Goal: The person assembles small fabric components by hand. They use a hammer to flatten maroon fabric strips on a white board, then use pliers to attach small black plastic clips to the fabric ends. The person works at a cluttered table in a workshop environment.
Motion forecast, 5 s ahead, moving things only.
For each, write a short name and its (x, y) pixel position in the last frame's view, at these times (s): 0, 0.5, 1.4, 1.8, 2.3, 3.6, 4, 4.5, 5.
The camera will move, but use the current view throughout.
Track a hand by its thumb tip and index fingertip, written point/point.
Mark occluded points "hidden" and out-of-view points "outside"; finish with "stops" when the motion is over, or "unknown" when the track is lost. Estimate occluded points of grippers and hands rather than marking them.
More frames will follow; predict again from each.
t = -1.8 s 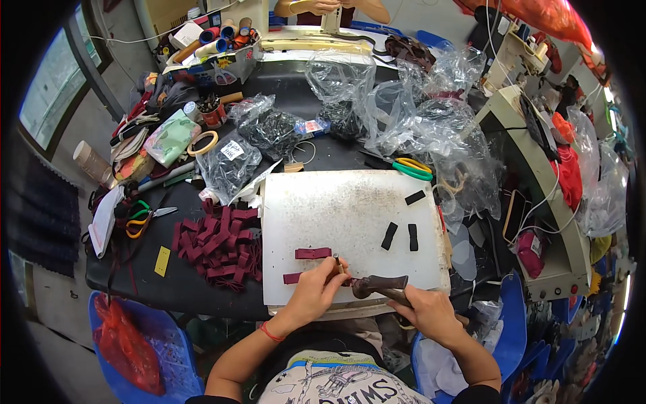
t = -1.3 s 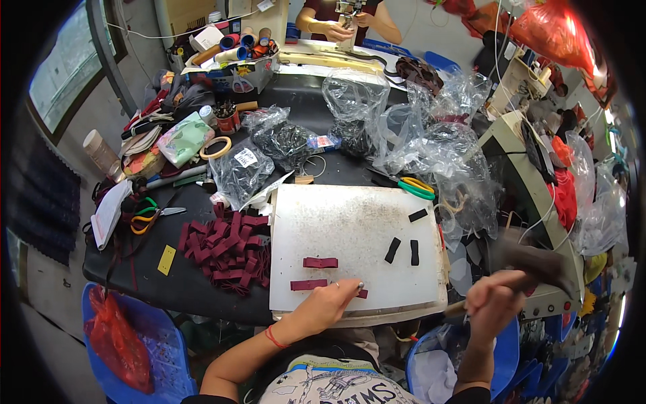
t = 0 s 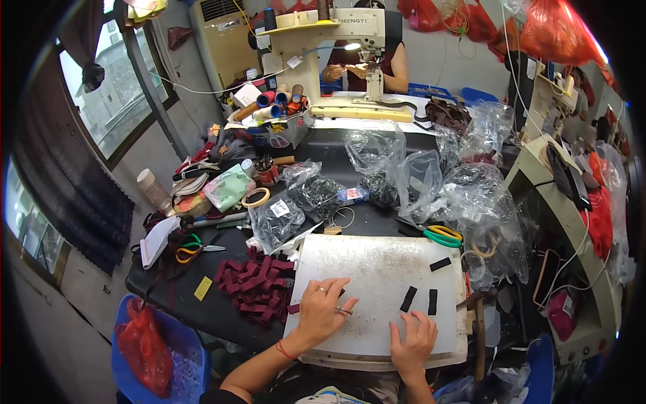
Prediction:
small metal punch: (343, 311) hidden hidden hidden hidden hidden hidden (362, 211) (361, 124)
clear plastic bag with white label: (418, 184) (418, 184) (418, 184) (432, 183) (441, 234) (389, 265) (387, 285) (381, 275) (406, 192)
bunch of small black clips: hidden hidden hidden hidden hidden (401, 288) (384, 278) (372, 299) (371, 300)
left hand: (354, 300)/(347, 281) (277, 330)/(272, 327) (266, 373)/(265, 374) (255, 339)/(257, 341) (389, 240)/(381, 227) (370, 246)/(368, 233) (371, 240)/(370, 231) (370, 216)/(370, 220) (377, 130)/(378, 137)
right hand: (393, 327)/(405, 316) (398, 331)/(410, 308) (402, 291)/(413, 263) (436, 188)/(437, 188) (407, 237)/(407, 231) (356, 265)/(359, 257) (364, 295)/(373, 280) (361, 301)/(378, 272) (365, 308)/(369, 293)

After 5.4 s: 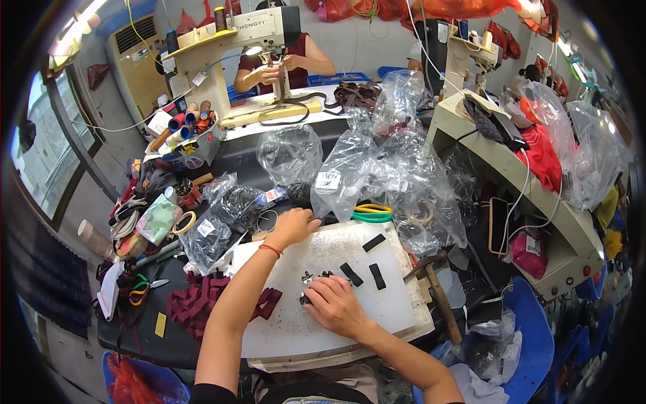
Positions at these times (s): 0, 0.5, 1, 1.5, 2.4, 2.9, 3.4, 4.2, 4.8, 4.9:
maroon fabric bow: (246, 318) (246, 318) (246, 318) (246, 318) (251, 318) (273, 339) (279, 342) stops
small black clip: hidden hidden (304, 341) (298, 350) (292, 334) (276, 353) (289, 349) (283, 347) stops
left hand: (314, 219)/(307, 218) (280, 261)/(279, 251) (293, 339)/(309, 338) (292, 350)/(302, 355) (249, 326)/(242, 315) (265, 342)/(270, 332) (272, 350)/(277, 337) (283, 355)/(275, 338) (275, 355)/(276, 341) (275, 354)/(276, 340)
right hand: (308, 307)/(306, 291) (326, 289)/(324, 277) (301, 348)/(290, 322) (299, 358)/(289, 339) (298, 338)/(289, 330) (287, 354)/(277, 346) (296, 349)/(289, 344) (287, 349)/(282, 339) stops

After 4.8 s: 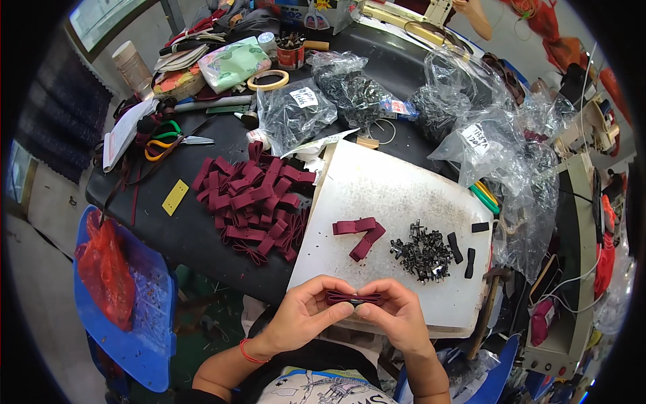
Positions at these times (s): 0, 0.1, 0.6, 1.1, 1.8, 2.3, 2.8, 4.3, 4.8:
maroon fabric bow: (353, 298) (354, 299) (350, 291) (358, 316) (357, 277) (367, 276) (373, 287) (182, 198) (182, 198)
red-handled snips: hidden hidden hidden hidden (520, 239) (436, 280) hidden (394, 297) (374, 327)
small black clip: hidden hidden hidden hidden hidden hidden hidden (364, 280) (353, 290)
left hand: (347, 309)/(352, 289) (348, 309)/(353, 288) (325, 265)/(352, 283) (336, 306)/(346, 296) (348, 280)/(363, 269) (357, 280)/(370, 265) (357, 290)/(367, 275) (355, 279)/(362, 275) (349, 286)/(353, 287)
right hand: (360, 310)/(359, 289) (359, 312)/(358, 292) (367, 294)/(360, 282) (376, 315)/(380, 300) (515, 248)/(519, 243) (432, 289)/(444, 269) (381, 299)/(389, 295) (370, 286)/(370, 270) (359, 305)/(358, 283)

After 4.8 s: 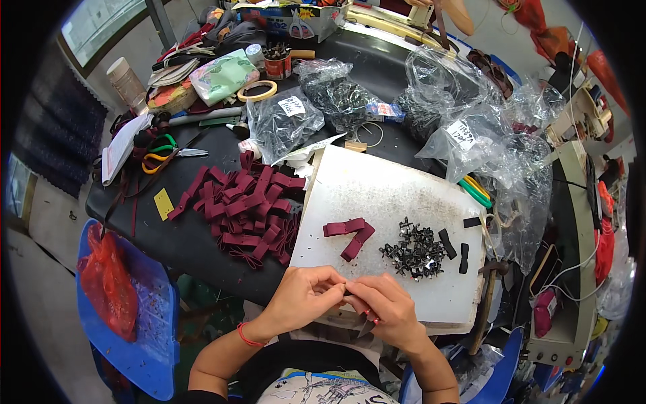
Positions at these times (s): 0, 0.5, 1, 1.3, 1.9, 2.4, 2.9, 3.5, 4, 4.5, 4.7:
maroon fabric bow: (343, 227) (346, 228) (363, 274) (363, 278) (364, 283) (355, 290) (356, 287) (358, 292) (340, 279) (343, 283) (338, 290)
red-handled snips: (368, 324) (375, 310) (398, 318) (406, 310) (399, 323) (393, 308) (405, 284) (402, 285) (373, 294) (356, 291) (369, 276)
small black clip: (345, 290) (358, 284) (363, 290) (368, 287) (365, 292) (357, 293) (359, 292) (361, 294) hidden hidden hidden
left hand: (342, 286)/(346, 287) (335, 228)/(339, 211) (352, 277)/(363, 263) (354, 288)/(366, 269) (353, 287)/(363, 272) (357, 300)/(363, 279) (352, 299)/(355, 280) (353, 300)/(358, 284) (337, 287)/(347, 265) (335, 294)/(341, 276) (335, 297)/(344, 280)
right hand: (353, 304)/(349, 282) (366, 293)/(365, 281) (373, 297)/(371, 283) (374, 296)/(372, 281) (374, 301)/(372, 289) (375, 299)/(372, 281) (364, 294)/(365, 276) (368, 295)/(368, 283) (367, 300)/(377, 276) (353, 293)/(370, 299) (355, 299)/(369, 301)

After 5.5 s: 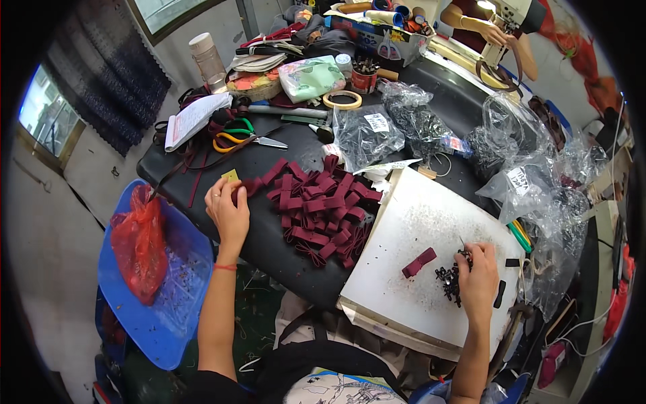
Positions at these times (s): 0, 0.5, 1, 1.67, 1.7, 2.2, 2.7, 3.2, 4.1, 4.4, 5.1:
maroon fabric bow: (233, 194) (251, 192) stops
maroon fabric bow: (419, 263) (419, 263) (419, 263) (424, 258) (423, 258) (424, 295) (421, 301) (413, 304) (413, 299) (414, 303) (413, 295)
red-handled snips: (465, 251) (447, 285) (404, 305) (419, 305) (419, 304) (433, 333) (431, 334) (426, 336) (446, 292) (440, 292) (442, 287)
small black clip: hidden (425, 285) (409, 290) (415, 296) (413, 296) (415, 310) (419, 312) (413, 312) (413, 305) (410, 307) (414, 297)
left hand: (244, 190)/(238, 183) (416, 290)/(422, 282) (406, 287)/(410, 291) (415, 270)/(419, 256) (415, 271)/(419, 257) (415, 294)/(420, 289) (419, 304)/(421, 300) (413, 306)/(418, 302) (406, 313)/(408, 295) (408, 315)/(411, 297) (405, 295)/(408, 285)
right hand: (464, 253)/(468, 248) (431, 288)/(431, 280) (418, 306)/(417, 287) (421, 311)/(423, 294) (421, 310)/(422, 294) (428, 322)/(427, 307) (428, 325)/(426, 310) (423, 325)/(418, 315) (418, 304)/(420, 297) (417, 302)/(414, 299) (427, 290)/(418, 293)

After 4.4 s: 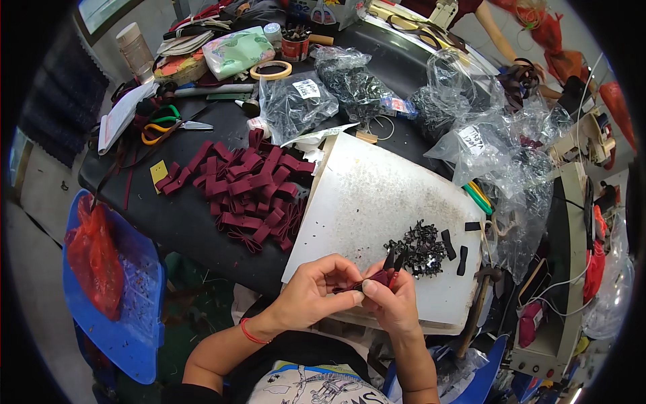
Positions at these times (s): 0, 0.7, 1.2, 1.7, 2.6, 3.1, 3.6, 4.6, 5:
maroon fabric bow: (363, 284) (361, 275) (353, 287) (346, 272) (187, 188) stops
maroon fabric bow: hidden hidden hidden hidden hidden hidden hidden (242, 171) (296, 201)
red-handled snips: (392, 269) (394, 262) (390, 298) (358, 282) (419, 245) (445, 226) (388, 265) (364, 271) (354, 262)
small black clip: hidden hidden hidden hidden hidden hidden (366, 267) (356, 256) (353, 246)
left hand: (358, 298)/(359, 277) (352, 275)/(355, 264) (346, 283)/(364, 282) (340, 279)/(347, 258) (204, 205)/(202, 196) (267, 209)/(271, 195) (362, 266)/(368, 260) (247, 188)/(245, 175) (288, 210)/(291, 191)
right hand: (366, 283)/(363, 278) (376, 267)/(368, 271) (365, 295)/(371, 277) (359, 289)/(367, 275) (407, 250)/(414, 245) (430, 219)/(432, 215) (378, 263)/(378, 255) (365, 276)/(369, 263) (362, 266)/(359, 240)

